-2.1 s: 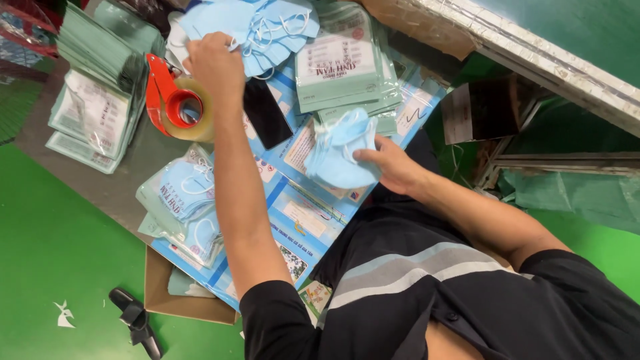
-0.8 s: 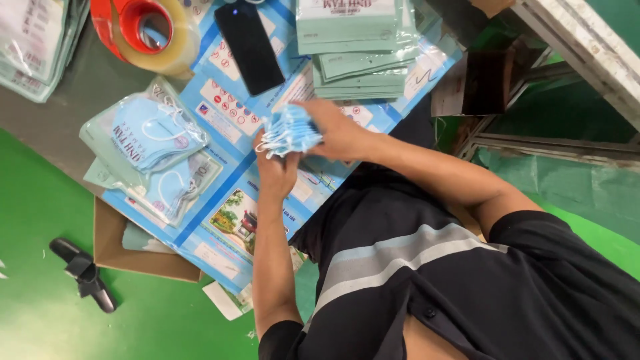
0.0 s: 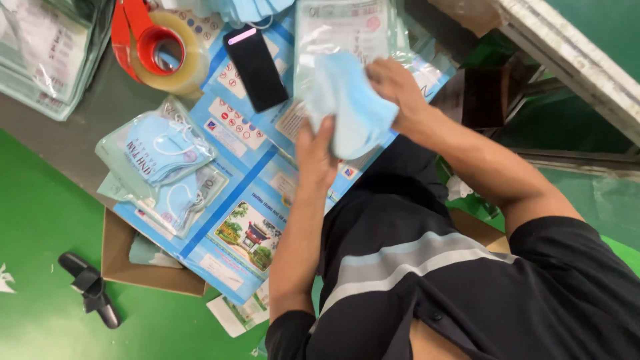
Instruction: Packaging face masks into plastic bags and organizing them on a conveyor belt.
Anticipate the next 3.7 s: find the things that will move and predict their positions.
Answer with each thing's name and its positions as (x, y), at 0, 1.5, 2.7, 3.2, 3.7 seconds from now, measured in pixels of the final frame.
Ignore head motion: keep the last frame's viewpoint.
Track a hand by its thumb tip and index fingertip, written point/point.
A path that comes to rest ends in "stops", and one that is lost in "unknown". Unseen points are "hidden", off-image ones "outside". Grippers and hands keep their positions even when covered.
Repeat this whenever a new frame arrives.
stack of blue face masks: (347, 103) (362, 106) hidden hidden hidden
green printed plastic mask bag: (342, 45) (353, 94) (352, 153) (354, 154) (358, 150)
left hand: (326, 121)/(323, 105) (315, 119)/(317, 110) (357, 155)/(358, 146) (354, 157)/(357, 148) (350, 155)/(356, 140)
right hand: (357, 94)/(362, 90) (344, 171)/(340, 159) (373, 153)/(371, 143) (371, 156)/(375, 145) (384, 146)/(382, 137)

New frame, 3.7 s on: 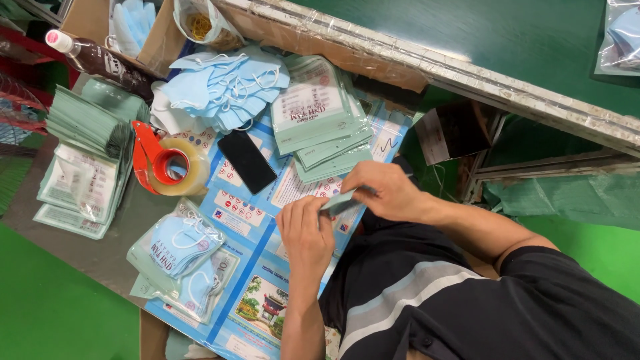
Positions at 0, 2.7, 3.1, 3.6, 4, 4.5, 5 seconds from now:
green printed plastic mask bag: (339, 202) (566, 16) (566, 16) hidden hidden hidden hidden
stack of blue face masks: hidden hidden (301, 189) (301, 212) (291, 206) (270, 206) (276, 210)
left hand: (325, 212)/(324, 199) (305, 180)/(287, 178) (290, 208)/(280, 199) (305, 220)/(278, 206) (302, 213)/(278, 203) (258, 216)/(269, 201) (278, 211)/(284, 197)

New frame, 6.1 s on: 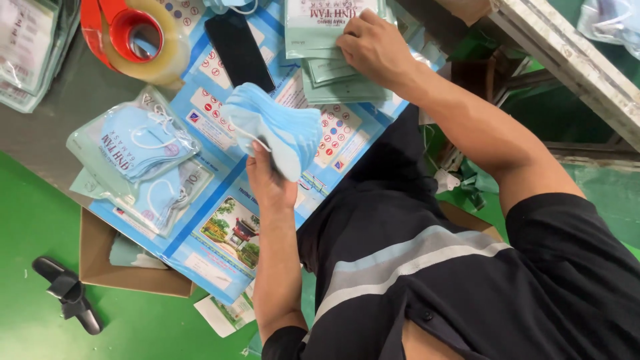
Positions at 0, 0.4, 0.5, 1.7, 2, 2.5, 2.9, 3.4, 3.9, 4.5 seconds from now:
stack of blue face masks: (275, 128) (331, 117) (335, 122) (351, 93) (356, 123) (378, 142) (389, 149) (403, 157) (415, 165) outside
green printed plastic mask bag: (328, 22) (321, 52) (321, 64) (350, 89) (343, 121) (376, 145) (372, 163) (391, 154) (396, 154) outside
left hand: (254, 145)/(265, 127) (308, 124)/(307, 111) (314, 123)/(317, 115) (300, 139)/(316, 124) (305, 130)/(306, 120) (371, 158)/(357, 133) (367, 164)/(373, 154) (372, 153)/(388, 144) (367, 148)/(365, 145) (316, 167)/(315, 156)
right hand: (345, 47)/(343, 46) (341, 124)/(339, 99) (348, 116)/(347, 96) (342, 130)/(342, 116) (346, 186)/(339, 169) (393, 158)/(394, 146) (390, 164)/(395, 150) (426, 155)/(438, 146) (442, 153)/(452, 142) outside

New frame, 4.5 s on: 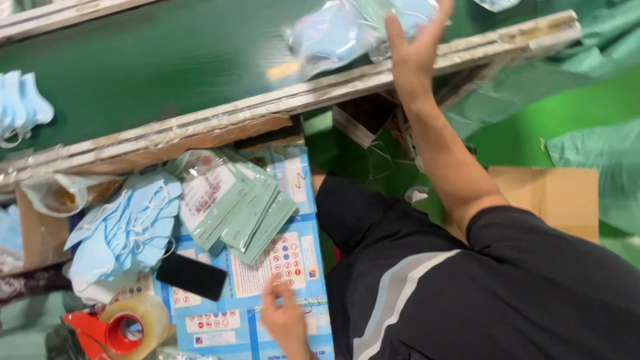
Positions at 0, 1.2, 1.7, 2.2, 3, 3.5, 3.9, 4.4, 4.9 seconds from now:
stack of blue face masks: (412, 14) (375, 33) hidden hidden hidden hidden hidden hidden hidden
green printed plastic mask bag: (400, 20) (373, 34) hidden hidden hidden hidden hidden hidden hidden
stack of blue face masks: (22, 104) (22, 104) (29, 123) (95, 193) (217, 325) (241, 317) (214, 285) (214, 293) (199, 318)
left hand: (284, 286)/(277, 277) (333, 281)/(334, 267) (303, 323)/(302, 291) (253, 286)/(217, 290) (249, 313)/(213, 324) (270, 299)/(229, 314) (233, 325)/(190, 344) (229, 338)/(192, 351) (225, 342)/(207, 341)
right hand: (384, 21)/outside (155, 122)/(126, 71) (74, 114)/(47, 103) unknown

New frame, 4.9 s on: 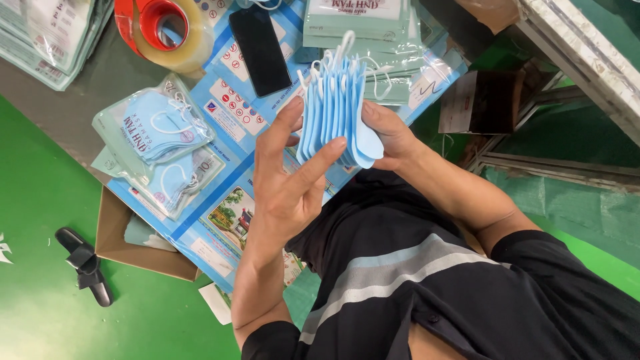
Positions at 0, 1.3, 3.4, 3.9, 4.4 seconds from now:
stack of blue face masks: (335, 112) (292, 114) hidden hidden hidden
green printed plastic mask bag: (355, 18) (354, 7) hidden hidden (428, 172)
left hand: (318, 155)/(337, 139) (282, 137)/(275, 124) unknown
right hand: (363, 103)/(319, 102) (364, 43)/(363, 36) (468, 179)/(492, 148) (478, 180)/(487, 175) (447, 177)/(452, 173)

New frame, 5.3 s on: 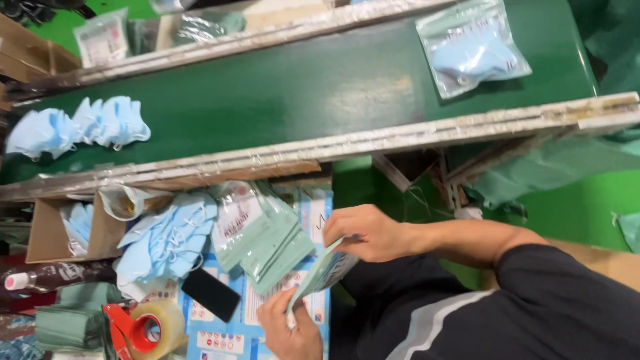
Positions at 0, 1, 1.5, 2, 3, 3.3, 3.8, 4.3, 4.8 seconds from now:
stack of blue face masks: (338, 266) (350, 250) (372, 191) (484, 35) (464, 44) stops
green printed plastic mask bag: (325, 270) (345, 247) (366, 182) (497, 38) (472, 41) stops
stack of blue face masks: (105, 122) (105, 122) (105, 122) (105, 122) (264, 67) (317, 59) (293, 82) (284, 84) (257, 66)
left hand: (297, 294)/(291, 289) (333, 256)/(329, 248) (323, 274)/(297, 249) unknown
right hand: (338, 255)/(330, 249) (360, 236)/(350, 231) (395, 144)/(392, 141) (496, 56)/(537, 23) (389, 92)/(396, 69) (366, 62)/(391, 44) (297, 82)/(308, 59) (302, 86)/(304, 67) (303, 104)/(293, 35)

